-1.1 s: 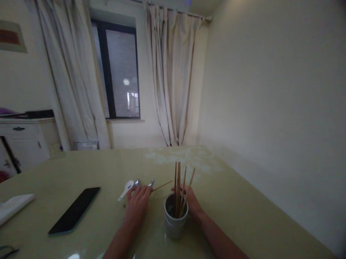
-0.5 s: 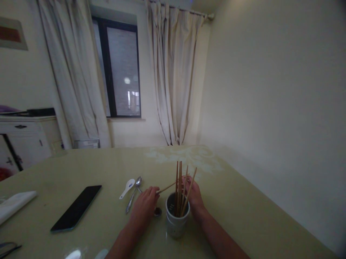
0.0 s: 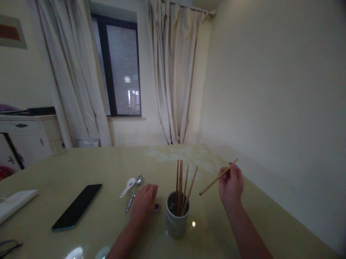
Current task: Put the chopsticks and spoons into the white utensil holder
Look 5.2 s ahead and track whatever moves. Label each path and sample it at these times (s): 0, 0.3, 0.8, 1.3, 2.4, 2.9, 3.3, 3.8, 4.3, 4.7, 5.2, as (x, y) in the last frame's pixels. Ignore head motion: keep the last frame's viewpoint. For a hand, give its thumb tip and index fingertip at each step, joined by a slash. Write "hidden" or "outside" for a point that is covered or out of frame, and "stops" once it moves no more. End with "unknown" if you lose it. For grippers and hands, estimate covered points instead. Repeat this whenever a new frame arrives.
white utensil holder: (177, 216) (178, 216) (178, 210) (177, 207) (177, 213) stops
wooden chopstick: (218, 178) (200, 182) (186, 184) (181, 181) (184, 183) hidden hidden hidden hidden hidden hidden
long thin metal spoon: (151, 206) (151, 206) (151, 206) (151, 206) (154, 204) (179, 187) (197, 180) (196, 190) (192, 189) (190, 189) (194, 191)
oval-bowled metal spoon: (134, 193) (134, 193) (134, 193) (134, 193) (134, 193) (134, 193) (134, 193) (143, 188) (149, 182) (171, 193) (168, 192)
left hand: (154, 190)/(159, 190) (170, 207)/(170, 187) (180, 215)/(172, 188) (177, 212)/(173, 187) (149, 197)/(151, 204) (163, 195)/(166, 193) (147, 183)/(150, 181) (138, 194)/(139, 194) (150, 183)/(150, 181) (165, 191)/(165, 186) (140, 193)/(142, 192)
right hand: (232, 163)/(230, 165) (207, 168)/(208, 164) (185, 178)/(187, 181) (179, 183)/(177, 185) (194, 170)/(187, 178) (181, 192)/(181, 180) (206, 169)/(205, 168) (187, 176)/(189, 178) (185, 177)/(184, 181) (185, 178)/(183, 181) (195, 174)/(186, 181)

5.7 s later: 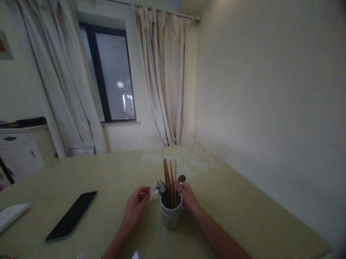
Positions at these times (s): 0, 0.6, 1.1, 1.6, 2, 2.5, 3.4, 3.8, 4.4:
white utensil holder: (171, 212) (171, 212) (172, 211) (167, 195) (190, 178) (200, 173) stops
white ceramic spoon: (151, 192) (202, 169) (173, 197) (198, 165) stops
left hand: (149, 193)/(150, 190) (161, 214)/(163, 191) (173, 228)/(172, 197) (168, 211)/(167, 192) (163, 211)/(164, 194) (164, 209)/(166, 198) (167, 214)/(174, 200) (169, 213)/(178, 203) (168, 213)/(181, 205)
right hand: (174, 180)/(174, 189) (210, 162)/(207, 166) (176, 186)/(172, 182) (168, 197)/(174, 175) (185, 175)/(192, 169) (195, 170)/(212, 163) (158, 209)/(159, 202) (160, 208)/(163, 205) (159, 205)/(165, 205)

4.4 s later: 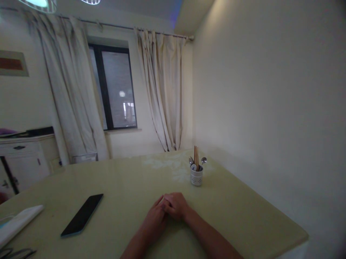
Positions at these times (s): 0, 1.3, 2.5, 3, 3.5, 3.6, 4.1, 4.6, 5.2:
white utensil holder: (196, 176) (196, 176) (198, 175) (183, 184) (166, 203) (165, 205) (165, 206) (166, 208) (167, 209)
bunch of wooden chopsticks: (196, 158) (196, 158) (196, 158) (196, 158) (196, 158) (196, 158) (196, 158) (196, 158) (166, 182)
left hand: (167, 212)/(179, 205) (167, 211)/(178, 205) (162, 206)/(159, 221) (159, 209)/(155, 216) (170, 215)/(169, 196) (172, 218)/(171, 197) (168, 223)/(168, 194) (170, 224)/(170, 197) (169, 227)/(169, 197)
right hand: (159, 206)/(165, 206) (159, 205)/(165, 205) (192, 173)/(205, 168) (178, 187)/(185, 178) (162, 220)/(164, 192) (166, 223)/(166, 193) (170, 223)/(166, 197) (174, 178)/(170, 182) (159, 171)/(165, 176)

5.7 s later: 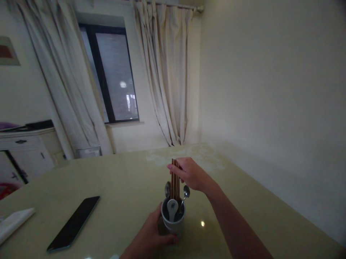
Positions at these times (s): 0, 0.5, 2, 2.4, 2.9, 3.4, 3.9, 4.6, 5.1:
long thin metal spoon: (184, 197) (184, 197) (184, 197) (184, 197) (174, 193) (166, 173) (170, 173) (153, 172) (151, 185)
bunch of wooden chopsticks: (175, 181) (190, 162) (150, 169) (148, 185) (147, 196) (146, 199) stops
right hand: (168, 165)/(173, 175) (203, 139)/(197, 150) (179, 158)/(172, 147) (170, 193)/(172, 181) (183, 181)/(178, 176) (187, 153)/(188, 151) (183, 155)/(184, 154) (170, 160)/(175, 159) (169, 191)/(171, 186)

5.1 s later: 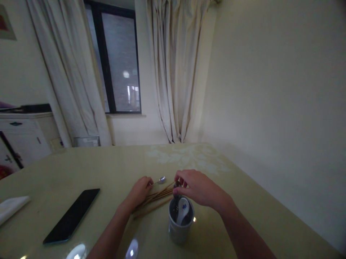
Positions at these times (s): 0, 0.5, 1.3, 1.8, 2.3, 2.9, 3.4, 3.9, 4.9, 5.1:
oval-bowled metal spoon: (177, 196) (179, 198) (176, 168) (173, 170) (150, 178) (153, 181) (153, 183) (153, 185) (155, 194) (155, 194)
white ceramic spoon: (183, 209) (183, 209) (183, 209) (183, 209) (183, 209) (183, 212) (183, 212) (183, 206) (146, 180) (144, 183)
left hand: (150, 186)/(153, 186) (161, 191)/(163, 191) (161, 195)/(163, 197) (161, 168)/(164, 165) (149, 176)/(150, 181) (149, 185)/(153, 184) (149, 187)/(153, 185) (151, 185)/(155, 181) (143, 179)/(142, 185) (142, 181)/(142, 185)
right hand: (175, 191)/(177, 186) (180, 188)/(182, 188) (182, 168)/(184, 171) (178, 176)/(177, 178) (179, 197)/(180, 189) (188, 204)/(179, 192) (186, 202)/(178, 194) (189, 195)/(184, 192) (190, 186)/(189, 192) (188, 186)/(188, 192)

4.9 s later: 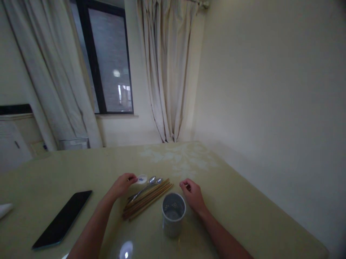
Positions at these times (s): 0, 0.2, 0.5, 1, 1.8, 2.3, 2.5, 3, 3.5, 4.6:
white utensil holder: (174, 216) (174, 216) (174, 216) (174, 216) (173, 216) (166, 206) stops
wooden chopstick: hidden hidden hidden hidden hidden (153, 183) (160, 184) (202, 173) (178, 185) (174, 183)
left hand: (137, 179)/(135, 185) (135, 181)/(136, 185) (134, 183)/(137, 185) (155, 198)/(157, 192) (147, 197)/(148, 199) (144, 192)/(147, 192) (150, 196)/(153, 190) (136, 190)/(141, 185) (142, 200)/(145, 203) (142, 198)/(144, 199)
right hand: (182, 182)/(181, 188) (180, 183)/(180, 189) (182, 182)/(182, 188) (181, 183)/(183, 187) (182, 228)/(171, 197) (173, 206)/(168, 185) (176, 198)/(171, 180) (208, 172)/(202, 173) (181, 181)/(175, 179) (202, 172)/(198, 169)

